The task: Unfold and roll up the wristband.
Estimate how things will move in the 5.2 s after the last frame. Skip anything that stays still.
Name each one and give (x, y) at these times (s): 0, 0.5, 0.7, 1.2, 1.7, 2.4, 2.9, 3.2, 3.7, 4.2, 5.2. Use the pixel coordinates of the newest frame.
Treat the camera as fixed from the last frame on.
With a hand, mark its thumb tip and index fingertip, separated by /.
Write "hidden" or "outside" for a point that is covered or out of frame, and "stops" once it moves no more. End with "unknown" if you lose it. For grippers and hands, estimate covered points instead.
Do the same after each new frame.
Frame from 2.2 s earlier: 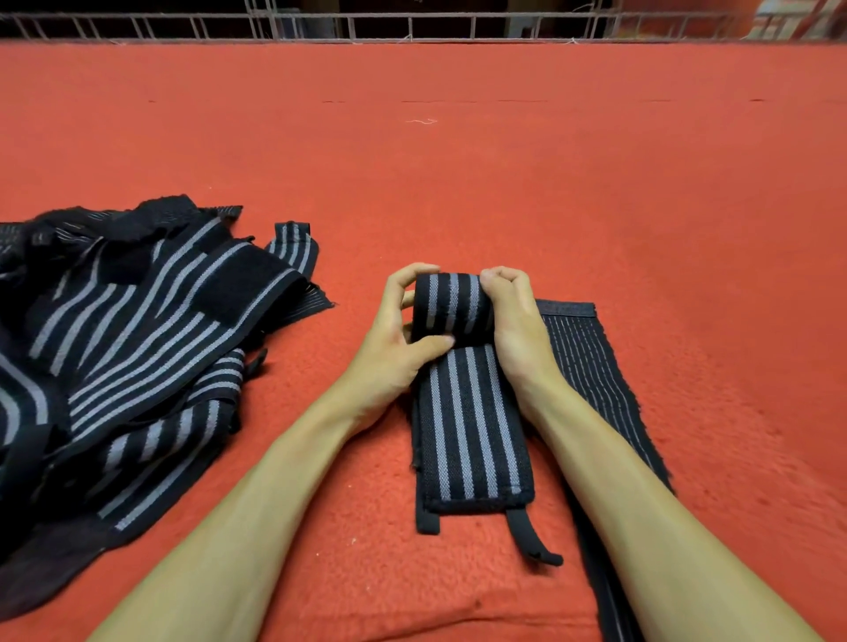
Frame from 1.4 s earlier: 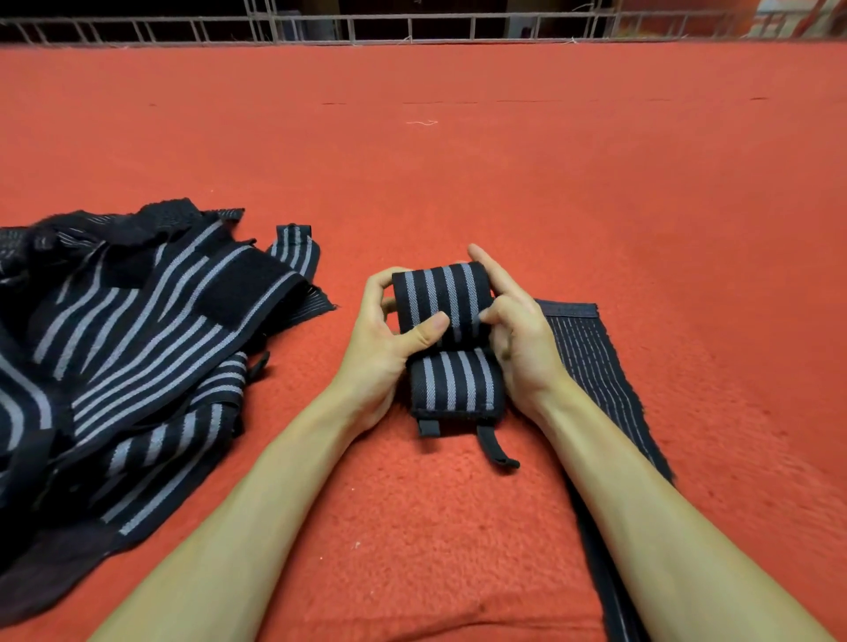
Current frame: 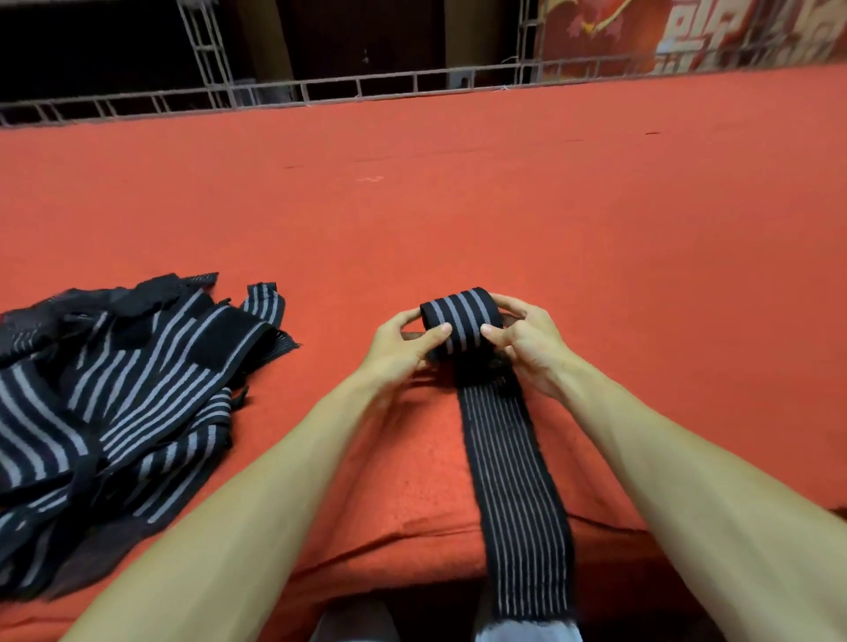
rolled black and grey striped wristbands: (462, 322) (660, 341) (690, 348) (696, 344) (708, 344) stops
black wristband with grey stripes: (216, 347) (216, 347) (216, 347) (216, 347) (216, 347) (254, 337) (322, 338) (386, 345) (394, 429) (405, 435) (454, 296)
right hand: (483, 337)/(476, 300) (709, 347)/(701, 326) (745, 353)/(741, 334) (746, 362)/(754, 321) (421, 366)/(396, 346) (218, 361)/(231, 372) (292, 297)/(285, 308) (377, 332)/(378, 334) (409, 369)/(421, 395) (360, 359)/(365, 363) (452, 226)/(453, 201)

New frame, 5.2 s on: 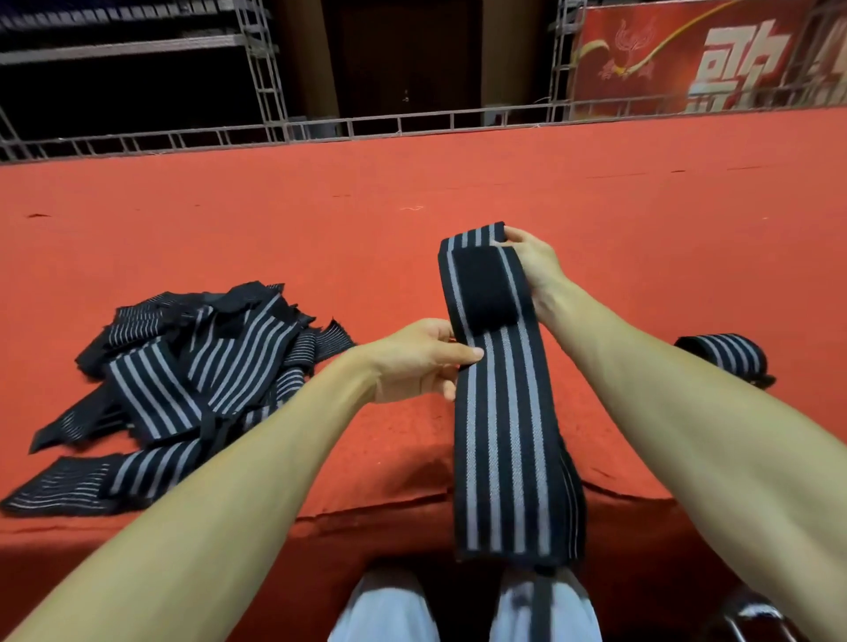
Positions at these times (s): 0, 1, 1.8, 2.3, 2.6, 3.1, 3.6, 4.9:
black wristband with grey stripes: (490, 304) (462, 379) (462, 392) stops
black wristband with grey stripes: (251, 357) (251, 357) (251, 357) (252, 349) (289, 327) (388, 375) (348, 424) (387, 394)
left hand: (483, 354)/(494, 352) (425, 394)/(424, 392) (200, 398)/(213, 387) (232, 366)/(215, 375) (270, 334)/(267, 336) (335, 339)/(348, 356) (354, 430)/(341, 415) (264, 342)/(275, 338)
right hand: (490, 250)/(491, 231) (475, 336)/(469, 319) (284, 368)/(277, 365) (270, 339)/(268, 342) (300, 313)/(296, 313) (397, 359)/(410, 354) (424, 395)/(426, 406) (370, 356)/(382, 344)

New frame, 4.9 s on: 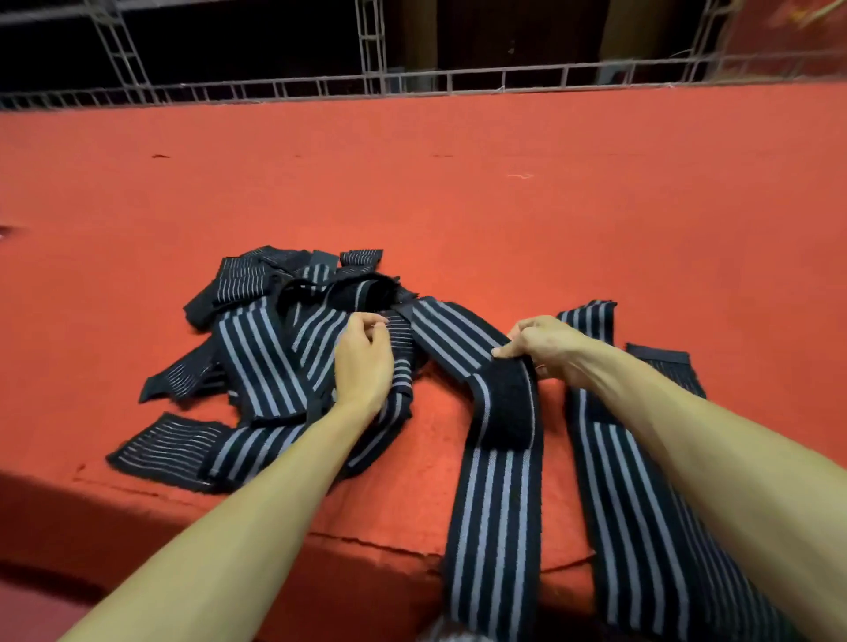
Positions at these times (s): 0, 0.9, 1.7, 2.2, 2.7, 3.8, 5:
black wristband with grey stripes: (504, 404) (541, 431) (531, 391) (528, 401) (533, 409) (540, 388) (540, 388)
black wristband with grey stripes: (261, 361) (261, 361) (261, 361) (261, 361) (261, 361) (261, 361) (440, 362)
left hand: (376, 325)/(388, 320) (502, 359)/(496, 359) (542, 427)/(554, 442) (526, 431)/(523, 424) (522, 553)/(512, 523) (253, 388)/(247, 375) (377, 364)/(380, 388)
right hand: (493, 357)/(513, 347) (516, 341)/(517, 349) (573, 295)/(572, 266) (588, 336)/(577, 333) (610, 427)/(595, 420) (374, 370)/(367, 374) (493, 344)/(490, 363)

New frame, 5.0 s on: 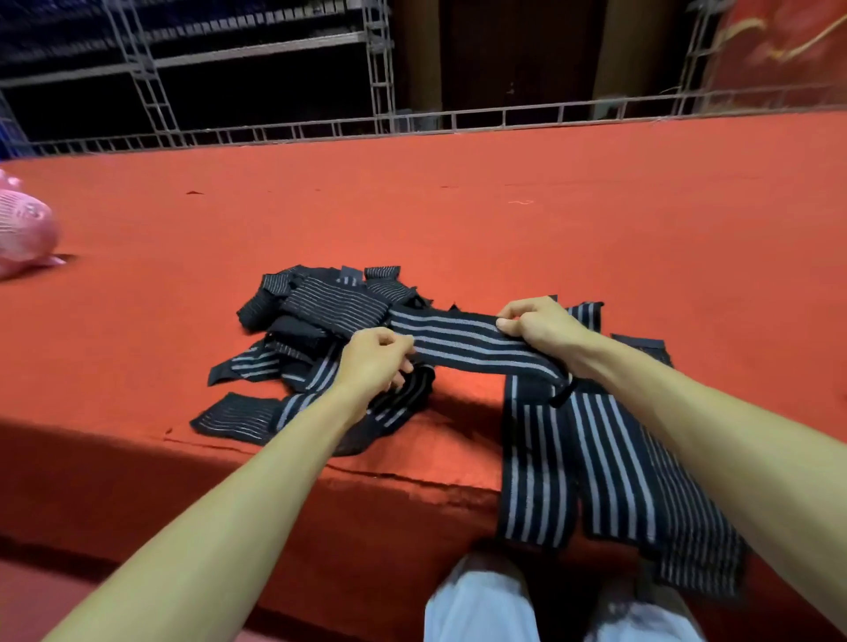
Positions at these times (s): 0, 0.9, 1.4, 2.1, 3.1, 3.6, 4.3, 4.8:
black wristband with grey stripes: (457, 342) (474, 397) (433, 377) (489, 376) (487, 401) (505, 365) (691, 331) (705, 321)
left hand: (410, 340)/(412, 357) (430, 374)/(435, 356) (365, 378)/(376, 368) (364, 385)/(361, 355) (377, 386)/(390, 378) (489, 334)/(477, 304) (689, 302)/(726, 265) (694, 365)/(695, 289)
right hand: (498, 324)/(496, 336) (481, 373)/(478, 371) (442, 378)/(453, 373) (513, 371)/(510, 352) (460, 358)/(469, 365) (522, 270)/(520, 280) (762, 261)/(738, 269) (815, 251)/(811, 250)

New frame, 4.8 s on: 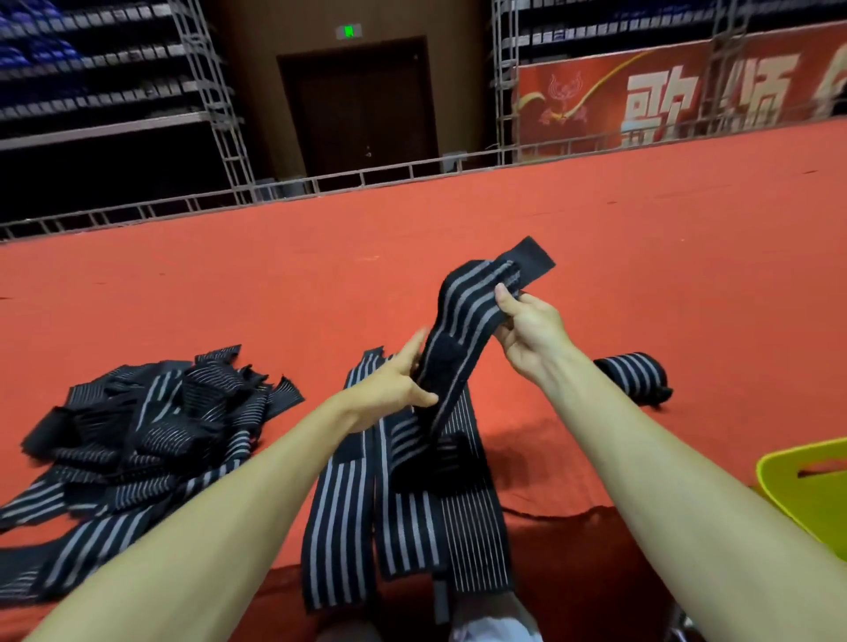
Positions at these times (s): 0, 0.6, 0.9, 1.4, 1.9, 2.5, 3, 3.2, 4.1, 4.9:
black wristband with grey stripes: (344, 470) (344, 470) (344, 470) (344, 470) (344, 470) (344, 470) (328, 475) (331, 462) (369, 447) (332, 414)
black wristband with grey stripes: (446, 357) (379, 279) (312, 354) (305, 442) (306, 451) (290, 464) (287, 471) (288, 464) (305, 486) (305, 486)
left hand: (438, 398)/(435, 333) (351, 326)/(354, 321) (270, 403)/(288, 392) (277, 466)/(289, 459) (281, 466)/(292, 463) (247, 594)/(245, 594) (258, 569)/(211, 602) (260, 531)/(211, 572) (322, 396)/(332, 397) (316, 371)/(324, 381)
right hand: (494, 293)/(488, 293) (438, 244)/(439, 224) (347, 310)/(340, 293) (331, 354)/(320, 343) (336, 397)/(326, 385) (338, 524)/(373, 531) (349, 513)/(362, 506) (350, 474)/(361, 476) (369, 366)/(385, 363) (341, 312)/(337, 312)

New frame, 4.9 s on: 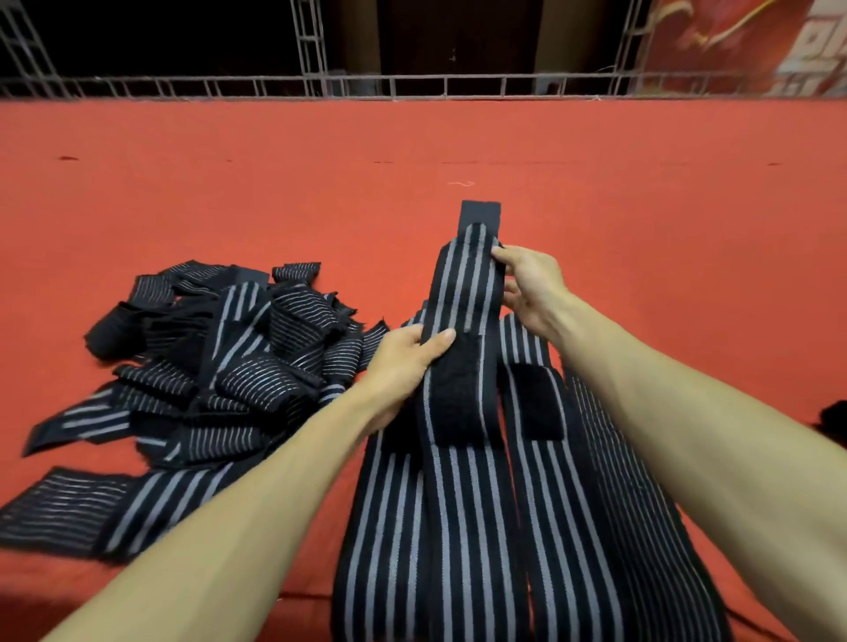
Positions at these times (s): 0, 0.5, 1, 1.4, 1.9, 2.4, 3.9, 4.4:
black wristband with grey stripes: (462, 393) (438, 420) (444, 437) (445, 439) (444, 410) (486, 418) (488, 476) (493, 503)
black wristband with grey stripes: (390, 457) (390, 457) (390, 457) (392, 450) (397, 425) outside (473, 475) (477, 497)
left hand: (450, 333)/(454, 346) (395, 363)/(390, 348) (410, 320)/(408, 320) (407, 313)/(411, 319) (413, 242)/(420, 246) (502, 99)/(492, 161) (475, 324)/(480, 313) (470, 357)/(471, 353)
right hand: (488, 255)/(482, 254) (441, 324)/(444, 319) (443, 327)/(443, 323) (439, 325)/(442, 320) (464, 257)/(461, 244) (574, 155)/(602, 151) (508, 332)/(505, 318) (500, 360)/(504, 334)

